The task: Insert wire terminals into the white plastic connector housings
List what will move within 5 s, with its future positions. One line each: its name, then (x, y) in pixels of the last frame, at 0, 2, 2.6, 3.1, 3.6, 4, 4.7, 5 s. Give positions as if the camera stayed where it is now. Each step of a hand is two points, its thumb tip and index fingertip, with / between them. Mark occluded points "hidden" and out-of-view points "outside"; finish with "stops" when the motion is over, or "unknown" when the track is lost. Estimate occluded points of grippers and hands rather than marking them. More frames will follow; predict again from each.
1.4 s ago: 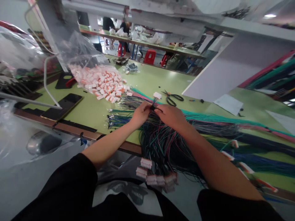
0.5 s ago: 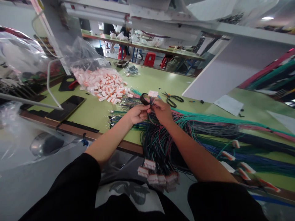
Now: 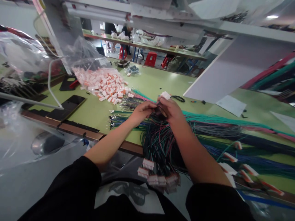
black tape roll: (159, 113) hidden (190, 111) stops
wire harness with white connector: (165, 96) (179, 156) (152, 160) stops
left hand: (154, 109)/(154, 107) (162, 146)/(163, 146) (105, 110)/(102, 103) (79, 106)/(67, 100) (80, 106)/(66, 98) (79, 106)/(65, 98) (78, 105)/(64, 95) (76, 102)/(62, 92)
right hand: (157, 97)/(158, 100) (178, 102)/(182, 95) (141, 114)/(138, 108) stops

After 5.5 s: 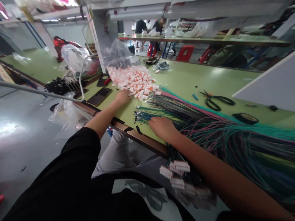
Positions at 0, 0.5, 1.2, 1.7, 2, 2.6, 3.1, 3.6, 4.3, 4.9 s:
white and orange connector housing: hidden (135, 100) (130, 111) (129, 111) (137, 116) (142, 117) (144, 118) (141, 122) stops
green wire: hidden hidden (148, 125) (151, 122) (146, 119) (150, 122) (149, 123) (150, 129) (150, 132) hidden
blue wire: hidden hidden hidden hidden hidden hidden hidden hidden (164, 119) (148, 118)
left hand: (130, 97)/(130, 95) (136, 101)/(132, 105) (134, 112)/(133, 115) (133, 112)/(132, 113) (139, 117)/(140, 113) (143, 118)/(145, 114) (147, 118)/(146, 117) (144, 123)/(144, 121) (142, 125)/(143, 122) (143, 123)/(143, 120)
right hand: (152, 125)/(152, 127) (152, 125)/(151, 127) (151, 126)/(149, 127) (153, 124)/(150, 125) (148, 121)/(146, 120) (152, 121)/(151, 126) (151, 123)/(152, 130) (157, 118)/(155, 121) (165, 119)/(165, 121) (150, 118)/(146, 120)

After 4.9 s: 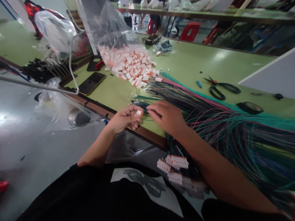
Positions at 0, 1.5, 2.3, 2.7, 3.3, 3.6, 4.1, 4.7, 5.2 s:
blue wire: (147, 109) (144, 118) hidden hidden hidden hidden hidden hidden hidden
gray wire: hidden hidden (172, 101) (165, 104) (149, 112) (149, 115) (150, 116) (150, 117) (147, 119)
left hand: (142, 115)/(142, 111) (145, 117)/(142, 114) (141, 122)/(142, 118) (142, 117)/(142, 113) (142, 116)/(143, 111) (142, 116)/(143, 111) (144, 116)/(142, 112) stops
right hand: (149, 109)/(145, 111) (145, 116)/(145, 122) (172, 104)/(168, 103) unknown

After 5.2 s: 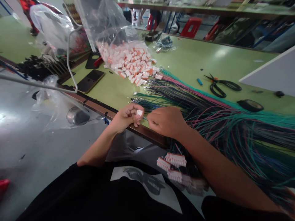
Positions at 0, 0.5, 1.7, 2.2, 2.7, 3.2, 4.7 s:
white and orange connector housing: (140, 113) (140, 113) (137, 121) (140, 111) (139, 109) (139, 110) (140, 112)
gray wire: hidden hidden (177, 99) (151, 105) (147, 111) (148, 111) hidden
left hand: (144, 116)/(142, 111) (145, 117)/(142, 111) (138, 123)/(141, 118) (142, 113)/(143, 109) (142, 112)/(143, 106) (143, 112)/(142, 106) (143, 113)/(142, 109)
right hand: (151, 117)/(153, 123) (150, 117)/(150, 122) (180, 101)/(176, 103) (153, 105)/(150, 106) (151, 111)/(150, 117) (152, 110)/(153, 117) (191, 94)/(186, 96)

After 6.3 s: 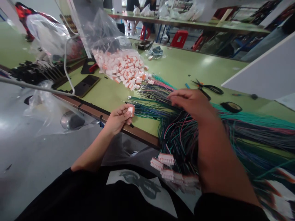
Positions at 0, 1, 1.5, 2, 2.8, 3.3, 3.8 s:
pink wire: hidden hidden hidden hidden (180, 92) (190, 98) (211, 86)
left hand: (133, 111)/(133, 107) (134, 113)/(135, 108) (135, 114)/(136, 109) (138, 116)/(137, 110) (132, 113)/(131, 110) stops

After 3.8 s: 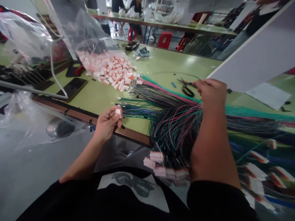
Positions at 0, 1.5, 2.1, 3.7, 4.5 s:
white and orange connector housing: (119, 112) (122, 114) (124, 115) stops
pink wire: (192, 83) (131, 113) (128, 115) hidden hidden
thin wire with metal terminal: hidden hidden hidden (180, 83) (141, 104)
left hand: (121, 114)/(121, 109) (124, 115)/(125, 110) (129, 116)/(128, 113) (128, 118)/(128, 112) (127, 116)/(128, 111)
right hand: (192, 79)/(184, 84) (135, 113)/(134, 117) (131, 114)/(131, 119) (181, 84)/(180, 86) (142, 104)/(139, 104)

